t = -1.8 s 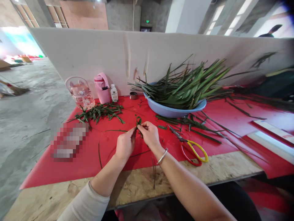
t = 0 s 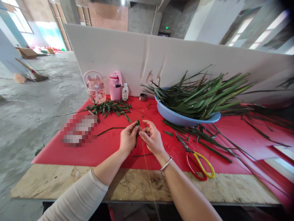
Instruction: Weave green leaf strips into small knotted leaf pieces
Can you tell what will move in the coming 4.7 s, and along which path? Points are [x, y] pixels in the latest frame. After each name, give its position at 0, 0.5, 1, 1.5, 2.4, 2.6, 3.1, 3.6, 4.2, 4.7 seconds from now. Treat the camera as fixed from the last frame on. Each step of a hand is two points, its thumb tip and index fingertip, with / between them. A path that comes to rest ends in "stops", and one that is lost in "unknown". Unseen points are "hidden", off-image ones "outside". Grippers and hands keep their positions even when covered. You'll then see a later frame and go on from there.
left hand: [138, 126]/[138, 122] [135, 126]/[136, 122] [138, 128]/[136, 121] [136, 127]/[138, 124] [141, 130]/[139, 122] [139, 129]/[138, 123] [139, 127]/[137, 121] [142, 131]/[140, 132] [139, 129]/[139, 122] [140, 129]/[139, 122]
right hand: [140, 132]/[142, 121] [138, 135]/[138, 121] [141, 131]/[137, 125] [140, 130]/[138, 127] [142, 127]/[140, 127] [142, 127]/[141, 128] [143, 127]/[141, 128] [151, 131]/[146, 121] [143, 129]/[143, 126] [143, 128]/[139, 128]

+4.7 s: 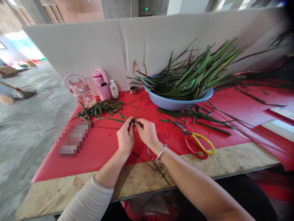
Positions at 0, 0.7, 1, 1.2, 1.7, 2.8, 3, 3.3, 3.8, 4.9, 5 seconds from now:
partly woven green leaf strip: [133, 122] [132, 122] [133, 122] [134, 123] [135, 123] [137, 125] [139, 126] [139, 127] [129, 124] [137, 131] [138, 131]
left hand: [133, 124]/[132, 117] [131, 123]/[131, 118] [132, 123]/[133, 118] [133, 122]/[134, 118] [135, 123]/[136, 118] [139, 125]/[141, 126] [142, 126]/[143, 127] [146, 128]/[146, 132] [125, 115]/[127, 117] [138, 123]/[140, 129] [141, 124]/[142, 131]
right hand: [136, 123]/[133, 123] [135, 124]/[131, 124] [135, 125]/[135, 124] [135, 124]/[137, 124] [137, 123]/[138, 123] [137, 120]/[136, 123] [139, 119]/[139, 123] [140, 119]/[140, 124] [133, 132]/[136, 134] [139, 122]/[136, 121] [140, 124]/[139, 126]

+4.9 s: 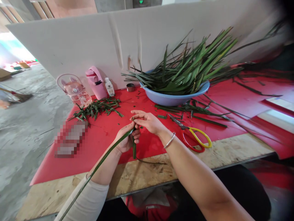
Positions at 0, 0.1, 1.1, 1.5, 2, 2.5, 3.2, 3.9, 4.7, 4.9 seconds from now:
partly woven green leaf strip: [133, 129] [135, 129] [127, 124] [126, 124] [133, 123] [131, 125] [132, 123] [129, 121] stops
left hand: [134, 121]/[136, 127] [137, 122]/[138, 128] [121, 116]/[124, 117] [120, 116]/[122, 117] [137, 124]/[138, 126] [132, 120]/[133, 121] [132, 122]/[134, 119] [130, 125]/[127, 117] [130, 123]/[130, 120] [129, 122]/[130, 119]
right hand: [135, 119]/[132, 119] [135, 121]/[135, 124] [132, 134]/[135, 136] [133, 140]/[134, 138] [134, 120]/[134, 121] [134, 116]/[138, 118] [131, 127]/[132, 128] [131, 123]/[131, 124] [131, 121]/[130, 122] [131, 122]/[128, 123]

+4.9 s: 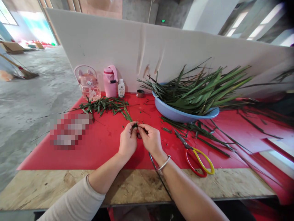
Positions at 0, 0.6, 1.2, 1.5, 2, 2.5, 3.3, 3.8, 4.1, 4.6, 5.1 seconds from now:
partly woven green leaf strip: [136, 126] [135, 125] [136, 125] [135, 125] [141, 128] [139, 125] [141, 124] [136, 124] stops
left hand: [137, 127]/[138, 124] [137, 126]/[137, 123] [138, 125]/[135, 125] [138, 125]/[135, 125] [145, 129]/[143, 128] [142, 127]/[140, 127] [132, 123]/[132, 123] [136, 125]/[135, 127] [136, 125]/[137, 126] [138, 126]/[139, 126] [137, 127]/[140, 126]
right hand: [139, 128]/[136, 128] [139, 127]/[138, 127] [138, 128]/[134, 127] [138, 128]/[135, 128] [145, 124]/[144, 127] [147, 120]/[145, 125] [139, 128]/[138, 128] [139, 129]/[140, 124] [139, 127]/[140, 125] [140, 127]/[140, 128] [139, 126]/[142, 127]

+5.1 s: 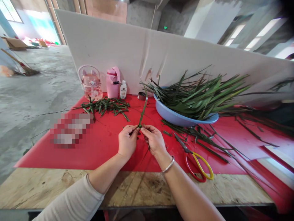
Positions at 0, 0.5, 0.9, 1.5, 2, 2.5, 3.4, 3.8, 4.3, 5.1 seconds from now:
left hand: [139, 128]/[141, 127] [139, 124]/[137, 126] [140, 126]/[138, 127] [140, 128]/[140, 124] [142, 127]/[139, 123] [141, 126]/[139, 123] [137, 128]/[138, 123] [138, 129]/[138, 122] [137, 129]/[136, 119] [140, 128]/[138, 120]
right hand: [141, 128]/[143, 129] [152, 122]/[149, 127] [150, 124]/[154, 134] [142, 131]/[145, 126] [141, 129]/[139, 129] [142, 129]/[139, 132] [141, 130]/[142, 127] [141, 129]/[139, 130] [140, 129]/[142, 126] [147, 126]/[148, 129]

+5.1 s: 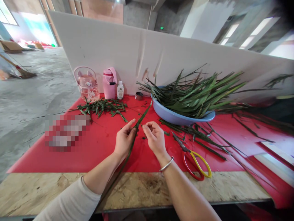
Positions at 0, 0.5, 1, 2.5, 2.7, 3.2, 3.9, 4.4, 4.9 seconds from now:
left hand: [137, 129]/[135, 120] [137, 133]/[142, 127] [135, 128]/[135, 124] [134, 129]/[135, 123] [133, 130]/[136, 122] [134, 130]/[138, 121] [136, 131]/[138, 122] [137, 132]/[140, 123] [138, 132]/[141, 123]
right hand: [144, 126]/[144, 129] [144, 124]/[143, 127] [134, 130]/[136, 130] [137, 128]/[137, 126] [138, 127]/[137, 126] [139, 128]/[136, 127] [139, 129]/[139, 122] [141, 126]/[142, 124] [141, 126]/[141, 126]

